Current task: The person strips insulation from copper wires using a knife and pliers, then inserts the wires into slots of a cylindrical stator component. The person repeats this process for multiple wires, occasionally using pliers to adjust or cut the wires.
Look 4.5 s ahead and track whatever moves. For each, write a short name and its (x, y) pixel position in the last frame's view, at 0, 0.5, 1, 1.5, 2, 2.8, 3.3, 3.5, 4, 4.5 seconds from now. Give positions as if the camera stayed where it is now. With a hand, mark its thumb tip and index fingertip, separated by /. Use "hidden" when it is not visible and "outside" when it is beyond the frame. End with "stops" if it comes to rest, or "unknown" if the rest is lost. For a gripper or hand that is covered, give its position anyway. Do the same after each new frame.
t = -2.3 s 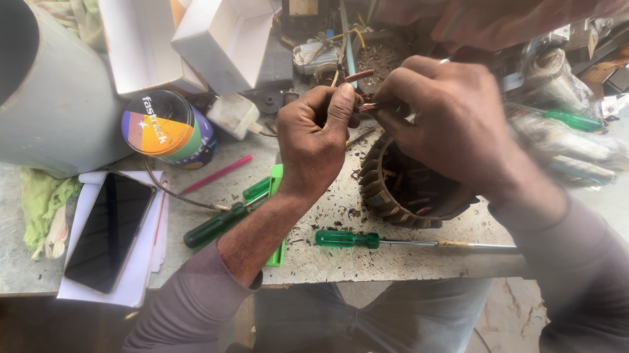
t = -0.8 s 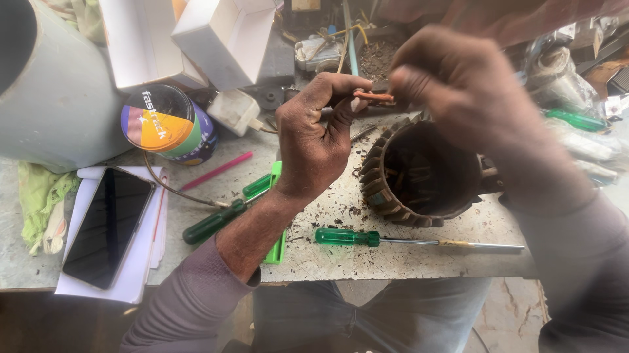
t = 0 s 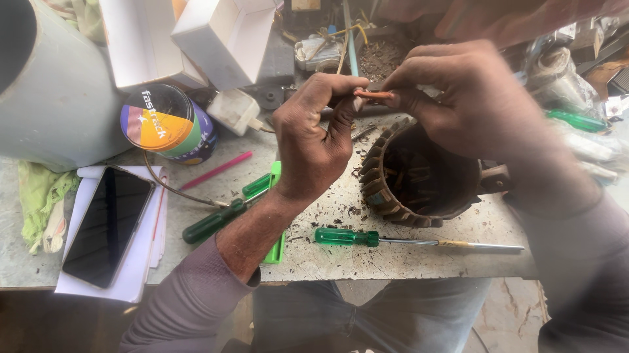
bent copper wire bundle: (374, 95) (378, 103) (384, 110) (384, 110) (386, 118) (350, 82) (355, 78) (358, 81) (369, 82) (369, 87)
left hand: (362, 94)/(364, 84) (369, 99)/(372, 89) (375, 104)/(375, 94) (374, 105)/(374, 95) (389, 134)/(379, 116) (351, 92)/(345, 84) (352, 92)/(351, 82) (354, 97)/(357, 81) (375, 110)/(380, 92) (369, 120)/(375, 107)
right hand: (390, 102)/(387, 91) (390, 88)/(396, 91) (393, 102)/(384, 93) (389, 83)/(388, 85) (407, 50)/(405, 77) (388, 88)/(380, 75) (410, 44)/(414, 52) (401, 53)/(392, 40) (394, 68)/(403, 66) (384, 86)/(400, 84)

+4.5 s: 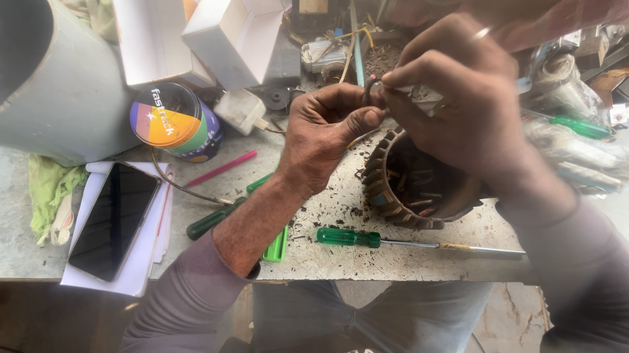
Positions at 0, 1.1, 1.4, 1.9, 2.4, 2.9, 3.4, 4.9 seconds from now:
bent copper wire bundle: (371, 88) (378, 123) (382, 127) (372, 102) (370, 91) (380, 103) (373, 106) (377, 89)
left hand: (371, 120)/(378, 108) (380, 121)/(376, 106) (381, 132)/(387, 108) (372, 106)/(362, 103) (364, 96)/(365, 104) (374, 109)/(371, 91) (369, 109)/(362, 95) (365, 102)/(366, 88)
right hand: (387, 87)/(403, 85) (398, 147)/(379, 123) (395, 151)/(370, 137) (373, 119)/(384, 104) (369, 100)/(384, 84) (389, 107)/(393, 108) (381, 113)/(378, 102) (416, 51)/(393, 44)

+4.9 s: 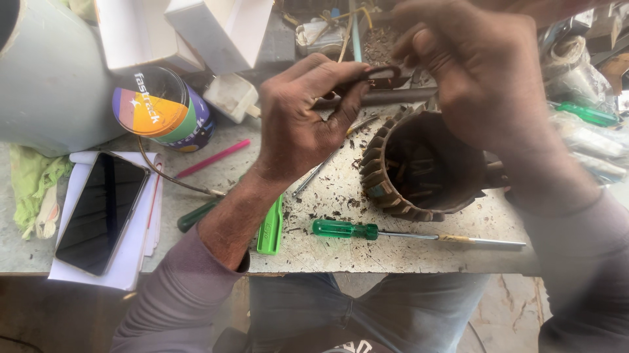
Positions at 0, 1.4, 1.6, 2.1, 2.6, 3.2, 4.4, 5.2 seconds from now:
bent copper wire bundle: (381, 73) (372, 83) (377, 78) (473, 60) outside hidden hidden hidden
dark copper wire bundle with pale sleeve: hidden hidden hidden hidden hidden hidden (393, 90) (400, 107)
left hand: (367, 87)/(369, 72) (389, 113)/(372, 99) (375, 97)/(366, 91) (347, 63)/(350, 68) (391, 88)/(386, 63) (392, 112)/(371, 121) (399, 103)/(399, 90) (390, 109)/(399, 94)
right hand: (426, 30)/(400, 21) (383, 91)/(387, 84) (394, 86)/(382, 74) (504, 73)/(499, 42) outside outside (412, 101)/(409, 72) (417, 124)/(404, 108)

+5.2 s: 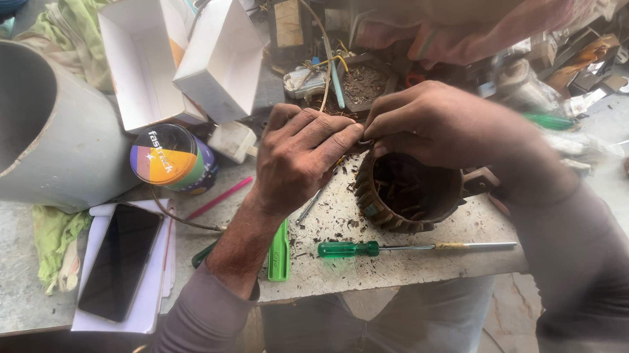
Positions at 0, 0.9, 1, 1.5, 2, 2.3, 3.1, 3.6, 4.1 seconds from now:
dark copper wire bundle with pale sleeve: (363, 139) (353, 117) (353, 117) (359, 130) (352, 117) (348, 120) (347, 132) (354, 129) (347, 115)
left hand: (355, 142)/(360, 129) (359, 131)/(359, 134) (359, 133)/(359, 136) (357, 141)/(347, 130) (356, 132)/(352, 143) (351, 128)/(348, 126) (338, 138)/(343, 135) (358, 145)/(352, 151) (348, 127)/(344, 136)
right hand: (379, 152)/(366, 140) (369, 104)/(363, 98) (366, 105)/(363, 99) (379, 131)/(370, 128) (373, 117)/(367, 104) (370, 105)/(359, 96) (365, 147)/(352, 134) (372, 112)/(362, 113) (375, 95)/(368, 97)

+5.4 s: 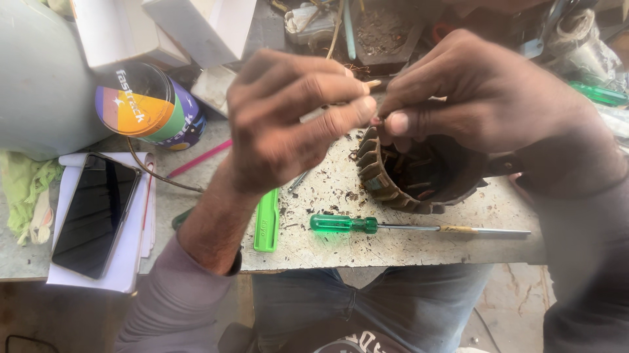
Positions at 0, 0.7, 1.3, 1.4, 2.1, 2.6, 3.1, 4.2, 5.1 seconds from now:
dark copper wire bundle with pale sleeve: (375, 108) (368, 96) (366, 73) (366, 73) (368, 79) (370, 75) (375, 87) (362, 83) (367, 86)
left hand: (369, 110)/(374, 111) (355, 107)/(365, 102) (372, 95)/(360, 69) (371, 94)/(359, 69) (372, 110)/(367, 81) (363, 99)/(357, 75) (370, 100)/(363, 84) (341, 100)/(377, 81) (361, 97)/(356, 74)
right hand: (394, 133)/(372, 125) (387, 109)/(374, 99) (394, 64)/(387, 59) (410, 59)/(385, 48) (384, 67)/(388, 64) (388, 89)/(387, 82) (381, 85)/(377, 73) (375, 59)/(397, 59) (381, 68)/(372, 93)

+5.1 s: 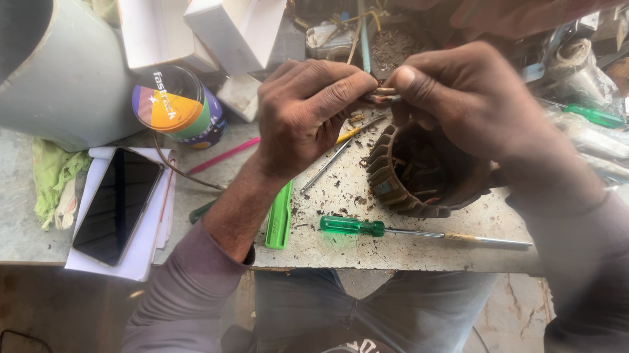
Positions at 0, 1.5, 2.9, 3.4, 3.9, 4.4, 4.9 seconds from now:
dark copper wire bundle with pale sleeve: (382, 94) (378, 89) (359, 77) (361, 76) (366, 82) (362, 74) (371, 66)
left hand: (376, 104)/(373, 82) (363, 86)/(372, 117) (349, 72)/(358, 93) (354, 81)/(360, 95) (349, 77)/(357, 94) (364, 94)/(373, 92) (367, 89)/(374, 80)
right hand: (396, 78)/(386, 101) (401, 73)/(394, 69) (389, 91)/(386, 79) (388, 80)/(388, 81) (387, 86)/(385, 83) (383, 98)/(392, 92) (384, 95)/(384, 84)

